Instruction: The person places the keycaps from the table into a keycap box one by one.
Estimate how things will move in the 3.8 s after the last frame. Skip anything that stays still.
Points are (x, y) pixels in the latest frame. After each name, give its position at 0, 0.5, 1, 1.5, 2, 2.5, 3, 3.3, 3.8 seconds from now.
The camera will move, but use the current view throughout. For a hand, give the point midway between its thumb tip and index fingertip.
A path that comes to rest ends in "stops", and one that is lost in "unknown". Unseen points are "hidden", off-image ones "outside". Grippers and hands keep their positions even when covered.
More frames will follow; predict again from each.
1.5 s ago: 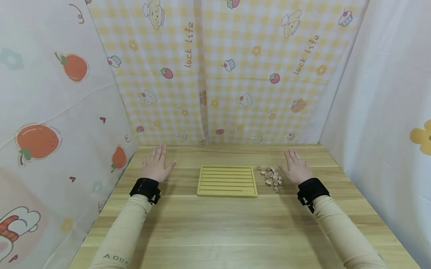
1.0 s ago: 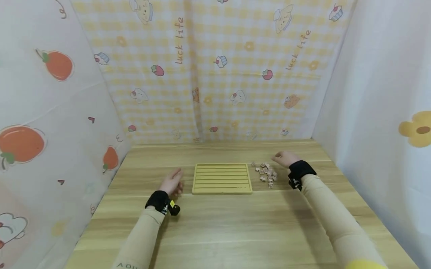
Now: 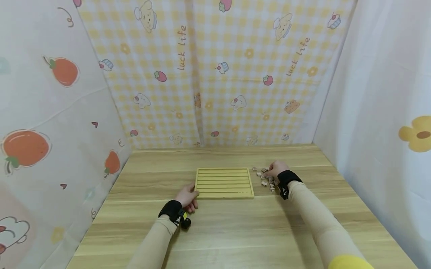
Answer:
pale pink keycap: (269, 172) (267, 169) (261, 156) (247, 158) (219, 163) (204, 166) (202, 170) stops
right hand: (266, 176) (265, 168) (259, 153) (244, 157) (215, 161) (202, 168) stops

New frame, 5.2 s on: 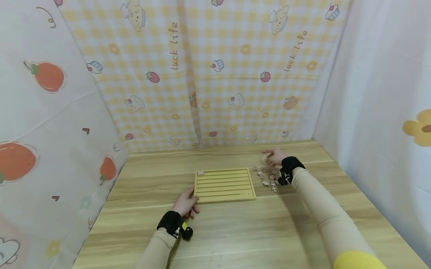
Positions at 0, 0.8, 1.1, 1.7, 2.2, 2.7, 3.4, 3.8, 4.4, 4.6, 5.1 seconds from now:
pale pink keycap: (268, 160) (229, 160) (211, 167) (206, 173) stops
pale pink keycap: (255, 169) (255, 169) (255, 169) (255, 169) (255, 169) (255, 169) (255, 169) (255, 169) (253, 168) (253, 167) (252, 161)
right hand: (263, 157) (224, 162) (207, 168) (203, 175) (204, 175) (203, 175) (203, 174) (206, 172) (251, 170) (252, 171) (249, 161)

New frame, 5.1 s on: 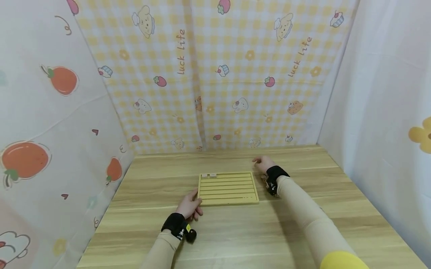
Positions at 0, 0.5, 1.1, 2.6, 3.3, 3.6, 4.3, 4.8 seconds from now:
pale pink keycap: (255, 164) (243, 158) (242, 166) (221, 173) stops
right hand: (252, 164) (242, 158) (240, 162) (220, 174) (217, 176) (218, 176) (250, 170) (262, 176)

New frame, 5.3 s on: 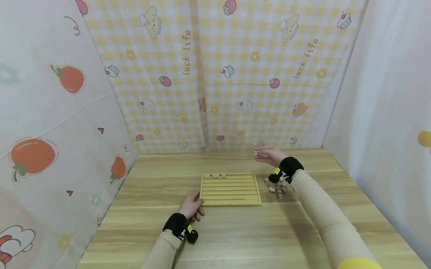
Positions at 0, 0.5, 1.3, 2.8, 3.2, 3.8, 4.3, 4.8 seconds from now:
pale pink keycap: (256, 153) (253, 157) (248, 161) (232, 174) stops
right hand: (255, 151) (251, 154) (247, 160) (230, 177) (228, 176) (228, 176) (227, 177) (236, 173)

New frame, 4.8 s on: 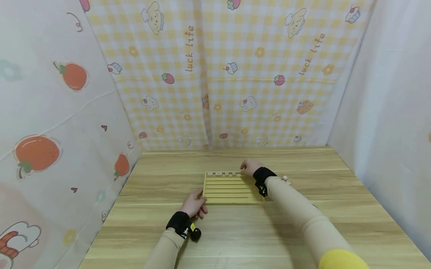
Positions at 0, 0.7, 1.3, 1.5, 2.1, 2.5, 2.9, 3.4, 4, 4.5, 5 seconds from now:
pale pink keycap: (285, 177) (286, 176) (274, 166) (268, 163) (257, 164) (252, 165) (253, 165) (249, 165) (242, 173) stops
right hand: (239, 171) (285, 178) (271, 168) (263, 164) (253, 166) (248, 167) (248, 167) (245, 166) (240, 174) stops

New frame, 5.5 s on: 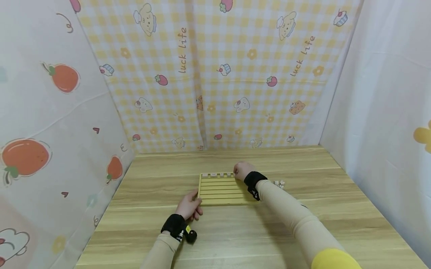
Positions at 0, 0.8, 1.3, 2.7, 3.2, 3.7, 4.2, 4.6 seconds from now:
pale pink keycap: hidden hidden (284, 180) (259, 163) (253, 164) (242, 170) (242, 174) (242, 174)
right hand: (233, 175) (261, 172) (283, 182) (257, 163) (248, 166) (238, 170) (238, 175) (240, 174)

